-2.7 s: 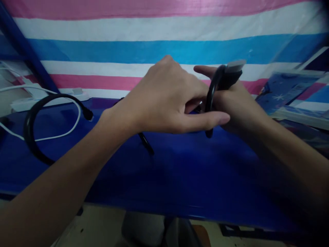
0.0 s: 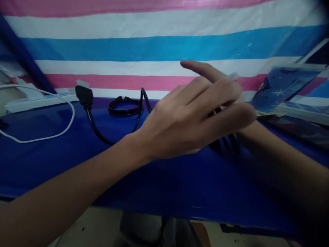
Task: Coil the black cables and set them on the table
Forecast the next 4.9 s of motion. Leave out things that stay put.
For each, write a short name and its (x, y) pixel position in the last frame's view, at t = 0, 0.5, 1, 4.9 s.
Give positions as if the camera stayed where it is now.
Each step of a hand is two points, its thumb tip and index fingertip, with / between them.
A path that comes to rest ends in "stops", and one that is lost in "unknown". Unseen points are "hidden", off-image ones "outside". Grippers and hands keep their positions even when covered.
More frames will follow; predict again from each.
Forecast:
thick black HDMI cable: (222, 137) (216, 133) (243, 77) (192, 123)
left hand: (239, 119)/(230, 113) (225, 110)/(222, 105) (201, 112)/(181, 116) (191, 75)/(191, 97)

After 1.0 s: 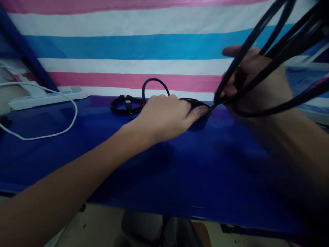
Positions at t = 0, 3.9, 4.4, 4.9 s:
thick black HDMI cable: (252, 75) (197, 122) (206, 116) (196, 100)
left hand: (207, 111)/(185, 115) (197, 72)/(196, 95) (222, 97)/(205, 91) (187, 98)/(189, 80)
right hand: (238, 53)/(225, 53) (189, 103)/(179, 74) (200, 100)/(200, 98) (196, 89)/(203, 97)

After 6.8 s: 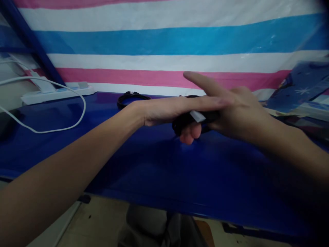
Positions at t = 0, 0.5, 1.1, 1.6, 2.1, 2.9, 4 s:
left hand: (233, 101)/(200, 136) (200, 128)/(197, 132) (212, 113)/(199, 117) (189, 138)/(185, 138) (184, 108)/(194, 94) (186, 122)/(194, 114) (203, 125)/(212, 96)
right hand: (202, 115)/(182, 76) (195, 117)/(187, 114) (198, 111)/(197, 110) (200, 134)/(197, 137) (194, 117)/(193, 118) (188, 116)/(182, 115) (195, 121)/(188, 119)

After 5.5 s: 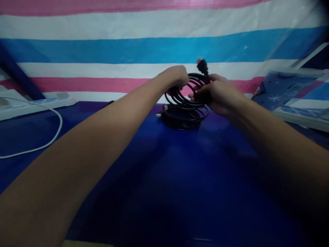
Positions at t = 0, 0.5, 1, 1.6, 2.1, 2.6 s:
thick black HDMI cable: (189, 91) (214, 81) (187, 112) (183, 113) (184, 119) (182, 114)
left hand: (181, 91)/(180, 89) (196, 82)/(197, 76) (176, 110)/(177, 106) (172, 115)/(174, 109) unknown
right hand: (197, 93)/(197, 79) (214, 88)/(223, 81) (193, 110)/(195, 100) (200, 112)/(199, 110) (193, 114)/(183, 111) (191, 117)/(193, 116)

